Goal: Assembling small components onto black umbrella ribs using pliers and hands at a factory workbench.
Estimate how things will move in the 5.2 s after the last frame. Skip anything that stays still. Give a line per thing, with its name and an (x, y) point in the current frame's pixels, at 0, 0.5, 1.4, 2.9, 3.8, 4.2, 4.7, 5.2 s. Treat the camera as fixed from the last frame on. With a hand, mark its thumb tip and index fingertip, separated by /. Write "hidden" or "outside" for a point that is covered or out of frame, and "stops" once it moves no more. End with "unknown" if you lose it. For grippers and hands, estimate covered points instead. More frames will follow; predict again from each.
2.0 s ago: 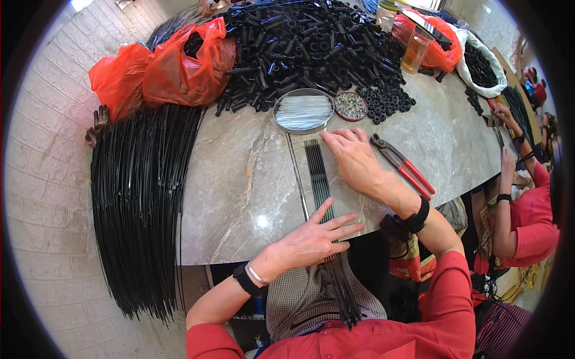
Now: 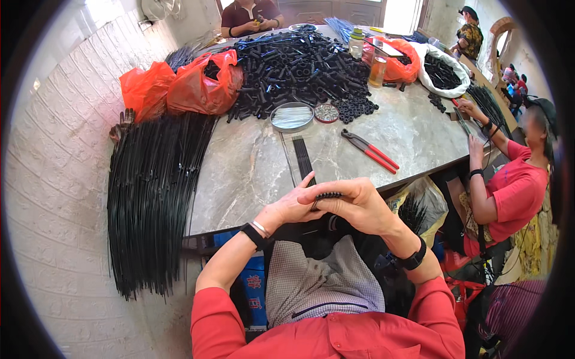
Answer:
thin silver wire: hidden hidden hidden (347, 187) (344, 190) (343, 191) (340, 193) (338, 196)
left hand: (323, 214)/(332, 199) (333, 218)/(339, 198) (330, 218)/(341, 204) (328, 201)/(337, 194) (328, 200)/(336, 192) (328, 201)/(337, 193) (328, 202)/(337, 190) (328, 205)/(335, 191)
right hand: (320, 204)/(307, 198) (321, 203)/(310, 196) (298, 119)/(294, 117) (362, 184)/(359, 180) unknown

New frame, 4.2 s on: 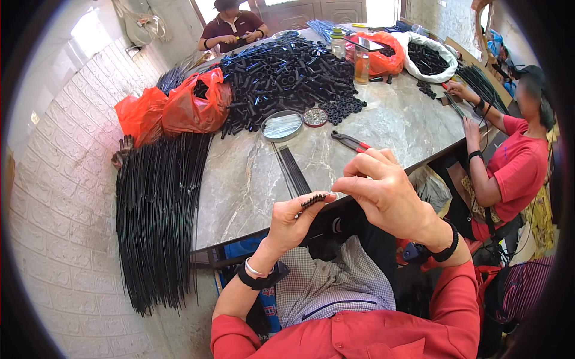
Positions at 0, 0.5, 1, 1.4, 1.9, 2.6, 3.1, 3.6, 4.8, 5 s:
thin silver wire: (329, 192) (327, 195) (324, 197) (322, 199) (324, 199) (323, 199) (321, 200) (318, 199) (299, 219) (296, 223)
left hand: (320, 203)/(328, 195) (320, 204)/(327, 192) (320, 208)/(326, 193) (322, 208)/(329, 191) (321, 208)/(327, 192) (320, 211)/(325, 193) (322, 209)/(325, 195) (321, 208)/(324, 197) (330, 222)/(335, 196) (328, 226)/(340, 201)
right hand: (354, 191)/(344, 190) (347, 197)/(340, 195) (345, 198)/(339, 193) (344, 199)/(333, 197) (348, 198)/(337, 193) (337, 197)/(336, 192) (336, 198)/(334, 193) (336, 199)/(332, 193) (315, 218)/(305, 211) (315, 230)/(301, 209)

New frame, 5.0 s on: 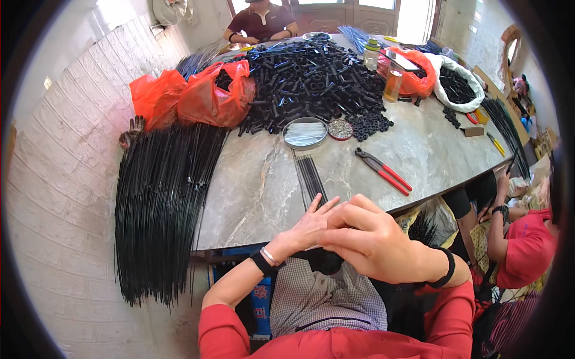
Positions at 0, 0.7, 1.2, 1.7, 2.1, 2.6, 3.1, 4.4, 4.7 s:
bundle of black umbrella ribs: (319, 197) (339, 265) (367, 265) (395, 287) (399, 309) (298, 308) (342, 240) (328, 240) (326, 242)
thin silver wire: (314, 248) (346, 327) (397, 316) (445, 349) hidden hidden hidden hidden hidden
left hand: (337, 245)/(353, 221) (351, 263)/(365, 253) (325, 265)/(321, 241) (318, 226)/(364, 225) (352, 250)/(380, 251) (240, 297)/(275, 273) (363, 243)/(353, 237) (332, 237)/(342, 239) (329, 240)/(340, 242)
right hand: (332, 256)/(322, 235) (338, 260)/(319, 222) (334, 259)/(327, 234) (360, 282)/(355, 268) (391, 335)/(392, 323) (329, 309)/(335, 301) (336, 272)/(333, 266) (350, 223)/(349, 225) (349, 224)/(348, 227)

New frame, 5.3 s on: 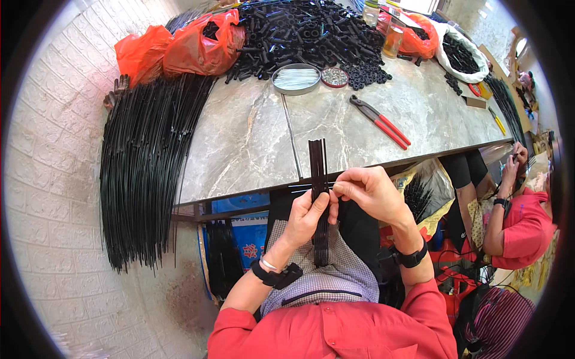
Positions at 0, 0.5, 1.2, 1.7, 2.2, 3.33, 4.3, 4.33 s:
bundle of black umbrella ribs: (320, 197) (319, 202) (329, 241) (321, 245) (325, 249) (324, 255) stops
left hand: (325, 195)/(335, 200) (325, 198)/(334, 202) (316, 191)/(325, 199) (316, 205)/(326, 213) (316, 221)/(314, 215) (316, 224)/(318, 217) (290, 207)/(286, 193) (281, 189)/(277, 179)
right hand: (341, 186)/(340, 189) (341, 187)/(338, 187) (351, 217)/(330, 215) (316, 248)/(314, 240) (320, 234)/(319, 240) (317, 241)/(314, 241) (322, 240)/(318, 241) (322, 239)/(317, 240)

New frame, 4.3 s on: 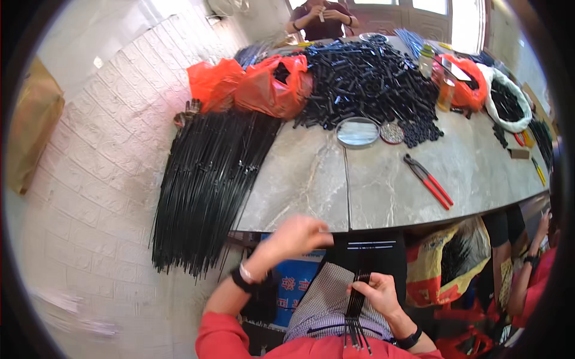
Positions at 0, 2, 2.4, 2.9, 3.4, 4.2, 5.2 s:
black plastic umbrella runner: hidden (333, 217) (337, 240) (334, 240) (335, 242) stops
left hand: (327, 235)/(325, 225) (330, 215)/(341, 217) (334, 240)/(342, 238) (333, 239)/(343, 237) (334, 241)/(345, 242) stops

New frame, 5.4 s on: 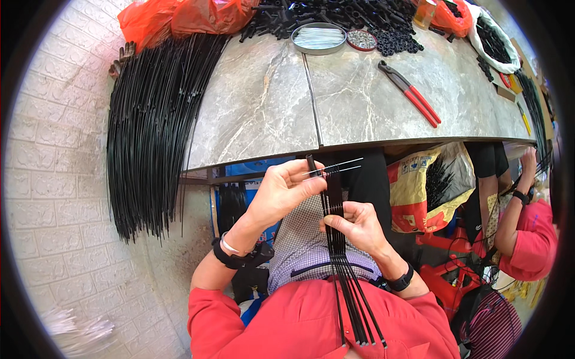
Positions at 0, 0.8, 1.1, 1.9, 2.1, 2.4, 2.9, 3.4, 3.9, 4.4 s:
bundle of black umbrella ribs: (337, 247) (338, 251) (338, 251) (340, 251) (341, 252) (342, 254) (343, 255) (344, 253) (356, 209) (373, 197)
black plastic umbrella runner: (312, 167) (306, 176) (308, 173) (313, 179) (316, 183) (313, 184) (312, 185) (315, 184) (342, 174) (372, 169)
left hand: (317, 176)/(324, 168) (312, 188)/(317, 168) (312, 189)/(310, 167) (315, 196)/(318, 178) (318, 198)/(321, 181) (316, 200)/(322, 187) (312, 202)/(317, 184) (316, 201)/(320, 188) (351, 195)/(344, 184) (370, 192)/(372, 146)
right hand: (327, 221)/(323, 219) (323, 226)/(320, 227) (322, 226)/(318, 224) (325, 225)/(322, 207) (331, 209)/(325, 201) (329, 208)/(323, 204) (328, 208)/(321, 205) (329, 207)/(321, 207) (350, 197)/(342, 196) (375, 188)/(365, 182)

